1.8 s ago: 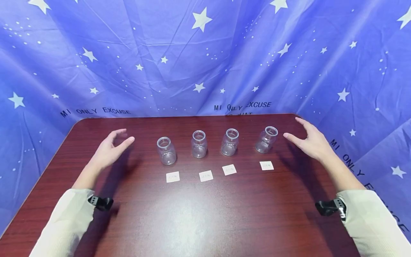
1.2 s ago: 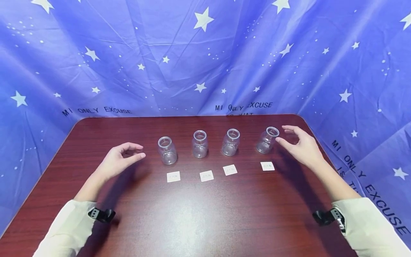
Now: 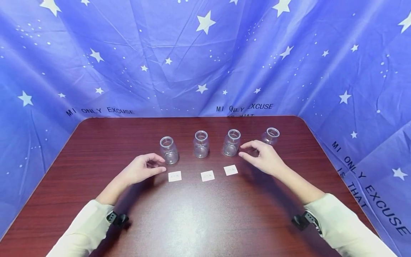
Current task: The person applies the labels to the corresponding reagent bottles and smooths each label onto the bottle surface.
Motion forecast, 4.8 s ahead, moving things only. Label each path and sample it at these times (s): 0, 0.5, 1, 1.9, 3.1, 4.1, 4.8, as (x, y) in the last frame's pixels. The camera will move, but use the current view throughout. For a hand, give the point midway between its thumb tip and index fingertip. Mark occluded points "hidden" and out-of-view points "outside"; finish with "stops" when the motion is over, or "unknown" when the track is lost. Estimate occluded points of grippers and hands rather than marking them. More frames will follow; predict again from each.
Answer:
left hand: (166, 167) (172, 173) (173, 175) (171, 178) (172, 179) (171, 177) (173, 174)
right hand: (244, 152) (227, 160) (208, 167) (182, 176) (181, 177) (184, 174) (184, 171)

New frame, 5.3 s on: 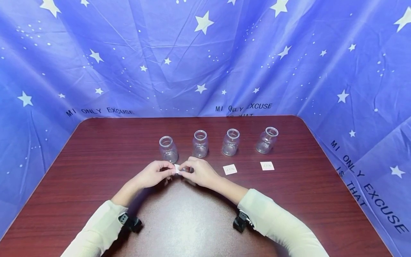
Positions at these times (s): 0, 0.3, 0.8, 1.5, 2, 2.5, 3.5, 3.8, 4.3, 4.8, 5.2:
white sticker label: (177, 168) (178, 171) (179, 172) (179, 170) (182, 168) (187, 163) stops
white label backing paper: hidden hidden hidden hidden hidden (180, 168) (175, 175) stops
left hand: (178, 173) (180, 173) (182, 173) (182, 173) (179, 173) (177, 174) (169, 180) (168, 181) (170, 177) (181, 169) (186, 167)
right hand: (181, 173) (182, 172) (184, 173) (184, 172) (189, 168) (195, 164) (199, 163) (198, 164) (197, 165) (195, 165) (194, 167)

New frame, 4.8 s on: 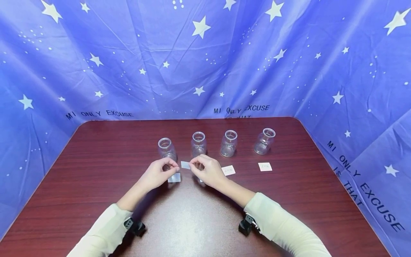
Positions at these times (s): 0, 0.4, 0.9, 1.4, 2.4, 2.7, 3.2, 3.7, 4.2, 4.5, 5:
white sticker label: (186, 165) (186, 165) (188, 163) (186, 164) (177, 165) (172, 165) (169, 162) (167, 161) stops
left hand: (180, 170) (185, 168) (185, 165) (183, 165) (173, 167) (169, 167) (165, 165) (164, 163) stops
right hand: (193, 166) (193, 168) (190, 172) (191, 169) (185, 167) (181, 165) (177, 163) (176, 161) stops

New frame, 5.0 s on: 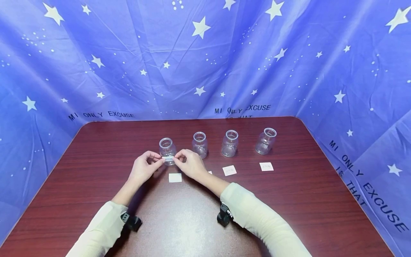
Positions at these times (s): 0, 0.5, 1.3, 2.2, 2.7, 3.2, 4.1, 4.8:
left hand: (163, 161) (162, 156) (164, 156) (164, 156) (165, 158) (162, 162) (186, 172) (203, 175)
right hand: (177, 160) (176, 154) (175, 151) (176, 151) (176, 154) (179, 154) (191, 167) (211, 171)

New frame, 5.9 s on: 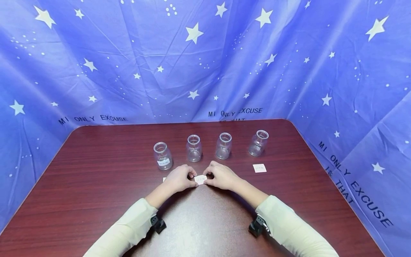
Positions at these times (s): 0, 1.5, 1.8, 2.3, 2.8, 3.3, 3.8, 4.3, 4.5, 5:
white sticker label: (200, 179) (202, 174) (202, 174) (201, 172) (201, 171) (200, 174) (199, 174) (200, 174) (201, 172) (204, 169)
right hand: (206, 181) (208, 178) (208, 177) (209, 171) (206, 176) (204, 177) (204, 177) (207, 175) (208, 174) (213, 169)

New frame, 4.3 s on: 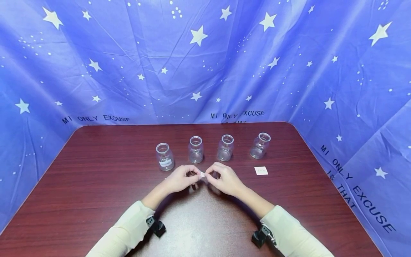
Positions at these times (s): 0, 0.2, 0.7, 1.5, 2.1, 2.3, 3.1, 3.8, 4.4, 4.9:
white sticker label: (202, 175) (203, 173) (206, 171) (213, 164) (213, 164) (213, 164) (212, 165) (211, 166) (208, 166) (206, 167)
left hand: (203, 178) (202, 179) (202, 179) (201, 180) (201, 184) (199, 185) (197, 185) (196, 182) (199, 174) (203, 170)
right hand: (209, 176) (210, 175) (215, 171) (223, 164) (223, 164) (223, 164) (222, 165) (221, 167) (218, 167) (214, 168)

